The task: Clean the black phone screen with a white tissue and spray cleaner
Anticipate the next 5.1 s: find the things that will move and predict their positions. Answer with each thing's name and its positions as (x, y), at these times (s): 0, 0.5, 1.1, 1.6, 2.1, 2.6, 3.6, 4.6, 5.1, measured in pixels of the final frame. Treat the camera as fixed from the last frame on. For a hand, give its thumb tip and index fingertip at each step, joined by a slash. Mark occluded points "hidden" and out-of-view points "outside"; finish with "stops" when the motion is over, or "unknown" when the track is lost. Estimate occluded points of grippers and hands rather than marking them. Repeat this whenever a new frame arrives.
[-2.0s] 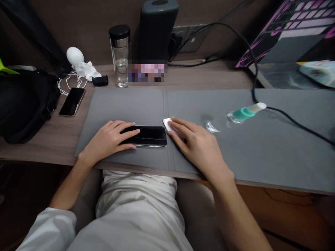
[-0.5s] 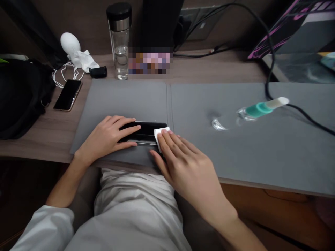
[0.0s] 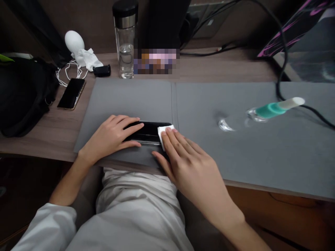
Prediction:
folded white tissue: (166, 135) (166, 132) (165, 129) (165, 129) (167, 141) (162, 127) (164, 133) (156, 128) (159, 138)
left hand: (140, 145)/(142, 126) (139, 140)/(141, 126) (135, 138)/(140, 128) (134, 137)/(141, 127) (135, 137)/(140, 127) (134, 135)/(141, 127) (136, 136)/(142, 127) (133, 133)/(141, 127) (133, 133)/(140, 126)
right hand: (156, 153)/(161, 131) (159, 147)/(161, 130) (159, 144)/(161, 127) (158, 144)/(160, 125) (158, 154)/(164, 138) (155, 144)/(157, 125) (155, 148)/(159, 131) (151, 147)/(150, 125) (149, 157)/(153, 137)

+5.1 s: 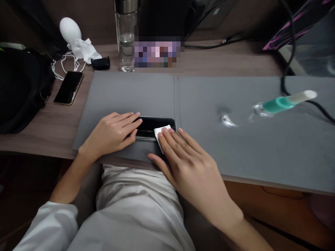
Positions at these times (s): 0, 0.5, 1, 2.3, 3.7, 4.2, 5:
folded white tissue: (163, 135) (163, 126) (161, 129) (127, 123) (164, 131) (165, 122) (127, 118)
left hand: (135, 129)/(142, 122) (135, 129)/(142, 122) (134, 127)/(142, 121) (116, 128)/(127, 126) (123, 128)/(121, 138) (124, 129)/(121, 136) (126, 127)/(121, 137)
right hand: (152, 154)/(156, 133) (162, 142)/(159, 127) (156, 145)/(156, 129) (118, 156)/(121, 129) (167, 144)/(161, 130) (161, 137)/(157, 120) (127, 137)/(123, 123)

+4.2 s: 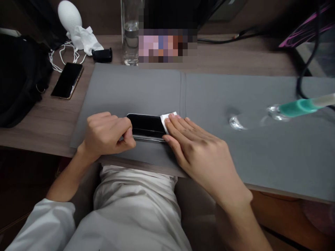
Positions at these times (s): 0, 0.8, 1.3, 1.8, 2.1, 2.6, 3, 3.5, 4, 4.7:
folded white tissue: (170, 122) (128, 116) (130, 122) (147, 136) (161, 136) (169, 133) (167, 123) (144, 118) (127, 113) (129, 123)
left hand: (125, 127)/(122, 136) (127, 126)/(122, 137) (126, 126)/(121, 137) (123, 126)/(122, 136) (122, 126)/(121, 137) (122, 127)/(122, 137) (121, 124)/(121, 134) (123, 124)/(120, 134) (120, 122)/(119, 133) (121, 121)/(119, 133)
right hand: (165, 137)/(162, 119) (128, 136)/(124, 121) (123, 151)/(122, 130) (145, 156)/(143, 134) (160, 156)/(157, 135) (165, 152)/(165, 128) (156, 143)/(161, 117) (130, 141)/(137, 114) (118, 140)/(120, 118) (123, 149)/(120, 129)

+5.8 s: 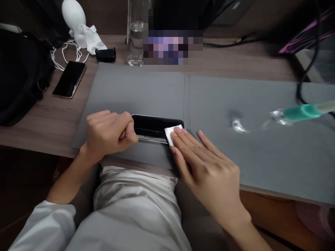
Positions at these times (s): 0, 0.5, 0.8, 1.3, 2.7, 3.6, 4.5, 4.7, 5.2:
folded white tissue: (174, 135) (172, 124) (150, 119) (134, 117) (222, 119) stops
left hand: (126, 122)/(124, 134) (126, 132)/(122, 144) (128, 129)/(126, 141) (130, 127)/(124, 139) (152, 140)/(151, 121) (152, 139)/(151, 121) (149, 140)/(150, 122) stops
right hand: (176, 151)/(172, 134) (166, 138)/(167, 121) (145, 134)/(144, 118) (131, 140)/(128, 122) (187, 141)/(180, 126) (188, 142)/(182, 129) (188, 145)/(181, 137) (188, 145)/(178, 138) (188, 147)/(177, 135)

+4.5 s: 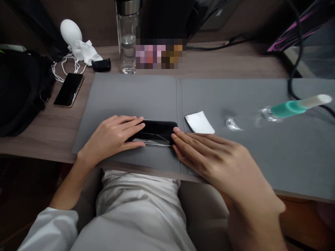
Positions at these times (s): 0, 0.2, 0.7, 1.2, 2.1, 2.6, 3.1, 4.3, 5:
left hand: (143, 143)/(144, 126) (144, 144)/(144, 126) (143, 143)/(143, 127) (144, 139)/(144, 125) (133, 143)/(136, 115) (131, 145)/(131, 121) (131, 145)/(131, 121) stops
right hand: (179, 147)/(173, 140) (180, 147)/(170, 140) (180, 148)/(168, 138) (176, 144)/(183, 113) (172, 143)/(176, 111) (171, 145)/(174, 112) (170, 145)/(174, 112) (171, 146)/(171, 115) (171, 145)/(170, 116)

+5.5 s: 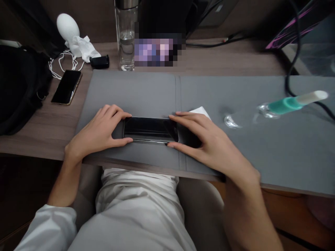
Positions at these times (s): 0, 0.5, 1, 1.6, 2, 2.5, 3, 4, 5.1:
right hand: (169, 142)/(167, 116) (169, 143)/(166, 120) (170, 142)/(166, 123) (170, 143)/(165, 125) (169, 144)/(166, 124) (170, 143)/(168, 119) (169, 143)/(168, 116) (126, 148)/(124, 131) (182, 137)/(169, 131)

